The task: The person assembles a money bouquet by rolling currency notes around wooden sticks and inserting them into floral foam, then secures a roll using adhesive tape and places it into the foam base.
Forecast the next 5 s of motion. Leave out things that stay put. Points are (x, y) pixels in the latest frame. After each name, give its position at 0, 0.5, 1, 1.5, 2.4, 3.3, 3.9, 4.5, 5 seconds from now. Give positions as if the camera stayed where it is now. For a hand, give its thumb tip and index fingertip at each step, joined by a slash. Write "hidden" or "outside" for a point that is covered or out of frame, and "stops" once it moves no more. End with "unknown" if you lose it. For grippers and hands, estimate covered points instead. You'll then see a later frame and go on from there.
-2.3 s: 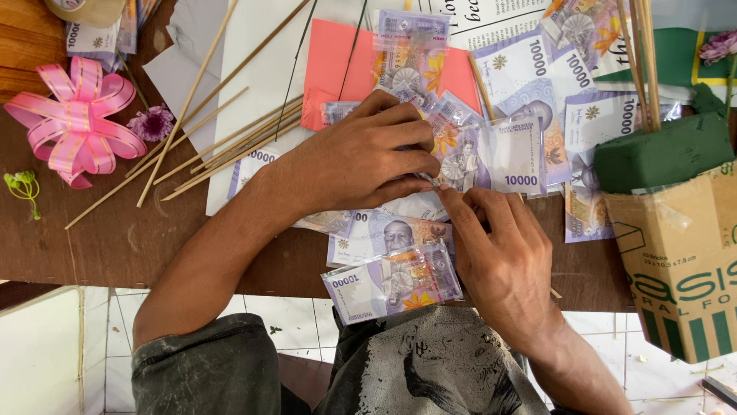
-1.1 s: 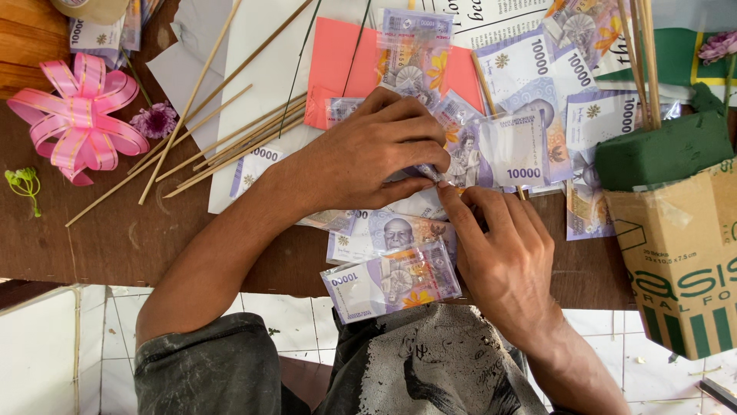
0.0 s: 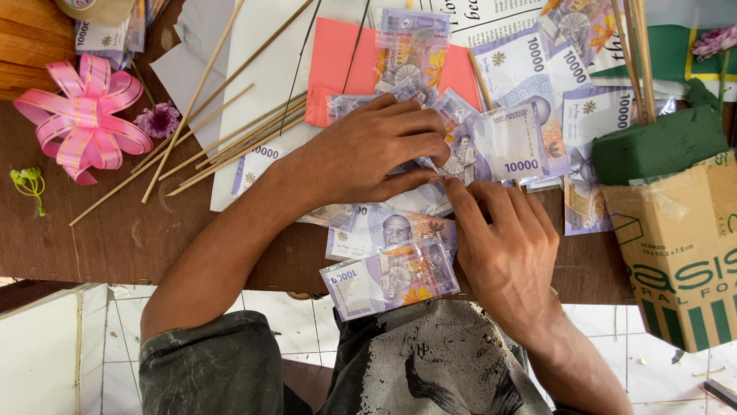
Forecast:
purple 10000 rupiah banknote: (495, 146) (498, 147) (493, 155) (489, 152) (477, 160) (472, 164) (473, 167) (473, 164) (467, 165)
thin wooden stick: hidden (548, 280) (563, 270) (566, 263) (569, 254) (572, 251) (574, 257) (575, 270) (574, 273)
left hand: (438, 176)/(436, 161) (447, 176)/(451, 153) (443, 186)/(446, 166) (448, 185)/(440, 169) (455, 189)/(447, 173) (457, 186)/(444, 169) (455, 181)/(452, 163) (450, 177)/(460, 151) (427, 142)/(408, 143)
right hand: (475, 197)/(449, 180) (461, 186)/(458, 175) (465, 203)/(465, 191) (466, 203)/(468, 186) (474, 201)/(472, 197) (472, 201)/(473, 192) (473, 198)/(478, 183) stops

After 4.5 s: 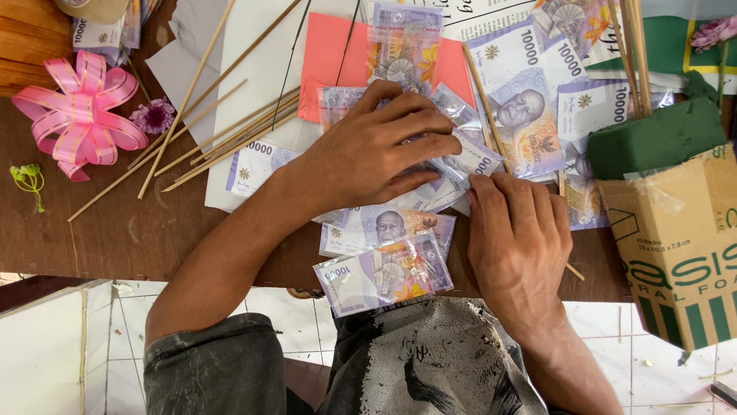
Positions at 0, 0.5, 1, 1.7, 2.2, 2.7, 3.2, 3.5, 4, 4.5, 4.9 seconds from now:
purple 10000 rupiah banknote: (466, 159) (459, 159) (458, 159) (459, 165) (461, 165) (452, 168) (444, 167) (441, 169) (441, 167) (441, 166) (443, 172)
thin wooden stick: (568, 265) (567, 269) (567, 270) (568, 265) (567, 261) (570, 258) (558, 246) (560, 249) (567, 238) (574, 242) (574, 249)
left hand: (443, 172)/(453, 146) (419, 137)/(401, 137) (416, 135)/(403, 135) (437, 173)/(441, 146) (449, 136)/(444, 134) (421, 136)/(415, 149) (434, 140)/(417, 147) (425, 142)/(415, 151) (415, 141)/(409, 152) (425, 137)/(425, 138) (424, 184)/(433, 159)
right hand: (471, 189)/(474, 177) (467, 188)/(475, 178) (471, 188)/(476, 180) (470, 189)/(471, 179) (461, 192)/(472, 181) (467, 193)/(474, 184) (446, 191)/(458, 183) (429, 193)/(452, 185) (444, 185)/(461, 183) (447, 183)/(462, 180) (454, 181)/(467, 174)

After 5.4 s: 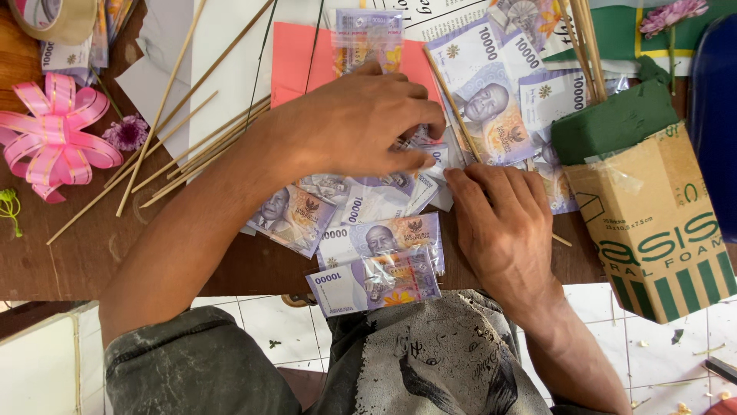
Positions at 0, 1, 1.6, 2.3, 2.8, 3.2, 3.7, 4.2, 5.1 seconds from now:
purple 10000 rupiah banknote: (428, 158) hidden (431, 197) (433, 240) (441, 245) (432, 230) (437, 237) (435, 221) (437, 224)
thin wooden stick: (554, 237) (556, 237) (523, 263) (478, 296) (481, 323) (457, 285) (458, 289) (458, 280) (457, 287)
left hand: (428, 159)/(423, 147) (432, 146)/(460, 156) (439, 225)/(466, 263) (464, 306)/(478, 259) (461, 302)/(463, 268) (451, 273)/(457, 240) (454, 278)/(457, 250) (449, 267)/(452, 238) (452, 273)/(448, 256)
right hand: (460, 180)/(449, 175) (470, 174)/(461, 178) (471, 227)/(475, 202) (469, 274)/(470, 244) (474, 283)/(462, 262) (461, 283)/(453, 284) (464, 288)/(458, 288) (453, 287)/(451, 278) (456, 296)/(456, 290)

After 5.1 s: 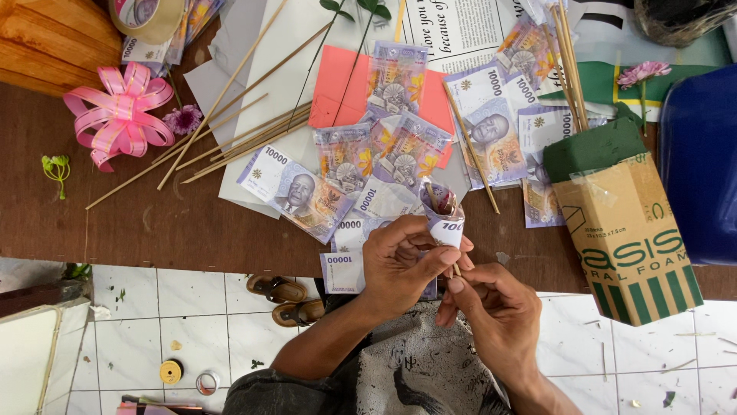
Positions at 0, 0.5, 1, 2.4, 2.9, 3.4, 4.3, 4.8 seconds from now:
purple 10000 rupiah banknote: (443, 216) (439, 214) (435, 213) (548, 189) (526, 164) (547, 191) (564, 182) (585, 175)
thin wooden stick: (456, 272) (451, 272) (451, 271) outside outside (420, 74) (433, 78) (421, 106)
left hand: (454, 252)/(451, 241) (449, 251)/(442, 236) (442, 249)/(451, 230) (508, 138)/(521, 141) (496, 125)/(503, 126) (516, 166)/(526, 161) (523, 157)/(537, 153) (534, 161)/(543, 156)
right hand: (454, 285)/(454, 280) (448, 283)/(449, 282) (450, 287)/(446, 278) (467, 276)/(481, 244) (705, 188)/(699, 186) outside outside outside

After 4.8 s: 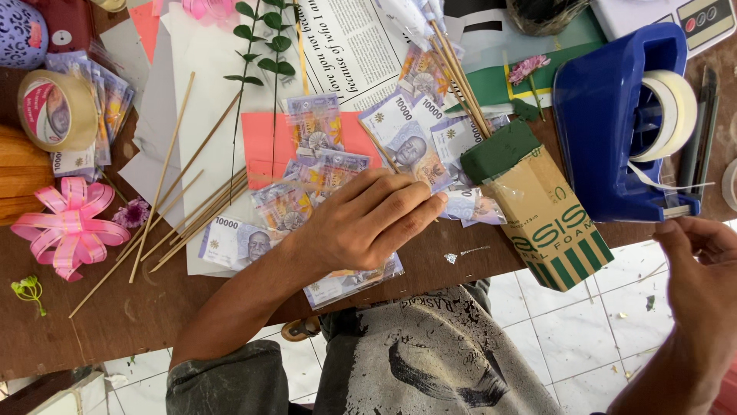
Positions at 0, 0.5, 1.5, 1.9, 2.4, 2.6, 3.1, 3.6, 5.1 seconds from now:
purple 10000 rupiah banknote: (472, 207) (479, 242) (494, 273) (493, 302) (471, 229) (393, 64) outside (291, 50) outside
thin wooden stick: (333, 177) (330, 206) (328, 220) (317, 237) (334, 205) (344, 188) (379, 125) (473, 178) (481, 156)
green floral foam block in cardboard sleeve: (534, 205) (534, 205) (534, 205) (534, 205) (534, 205) (524, 192) (527, 198) (522, 192) (523, 204)
strip of clear adhesive tape: (668, 222) (476, 268) (476, 253) (485, 282) hidden hidden hidden hidden hidden
left hand: (433, 203)/(438, 198) (455, 237)/(460, 233) (459, 280)/(456, 274) (449, 325)/(455, 307) (439, 234)/(422, 199) (379, 132)/(361, 86) (168, 9)/outside (377, 145)/(309, 117) (417, 22)/outside
right hand: (656, 226)/(661, 227) (486, 281)/(496, 268) (478, 267)/(494, 254) (491, 291)/(506, 273) (477, 250)/(493, 224) (502, 211)/(573, 173) (501, 234)/(583, 192) (491, 218)/(583, 190) (494, 228)/(581, 199)

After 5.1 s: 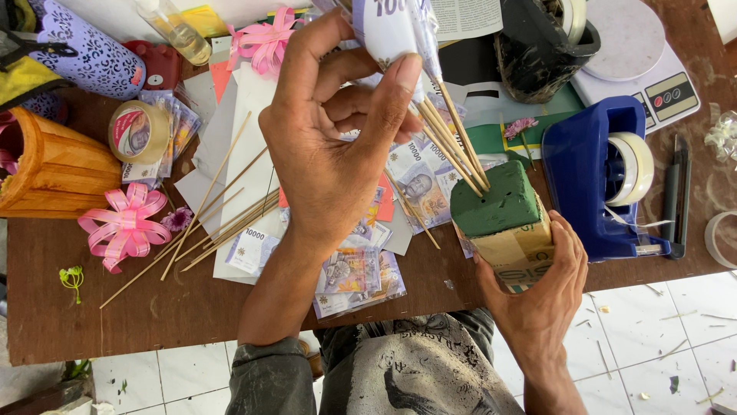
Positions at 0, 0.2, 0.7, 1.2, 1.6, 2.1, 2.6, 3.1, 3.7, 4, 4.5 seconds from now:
purple 10000 rupiah banknote: (389, 29) (395, 32) (414, 37) (338, 89) (381, 37) (405, 5) outside outside outside outside outside
thin wooden stick: (451, 152) (453, 155) (455, 168) (453, 174) (455, 140) (439, 117) (446, 120) (454, 124) (470, 137) stops
green floral foam block in cardboard sleeve: (506, 224) (504, 225) (504, 230) (504, 228) (495, 213) (471, 255) stops
left hand: (411, 67)/(371, 31) (415, 73)/(371, 33) (432, 79)/(389, 36) (392, 131)/(355, 123) (471, 149)/(473, 122) (471, 125)/(494, 118) (474, 144)/(478, 122) (482, 144)/(481, 123) (493, 148)/(488, 132) (491, 150)/(487, 140) (492, 151)/(488, 142)
right hand: (485, 251)/(555, 224) (483, 252)/(554, 224) (479, 257)/(553, 229) (475, 264)/(557, 229) (456, 252)/(543, 213) (502, 216)/(535, 156) (429, 63)/(472, 6) (452, 57)/(499, 5) (465, 34)/outside (465, 32)/(511, 0) (465, 31)/(516, 1)

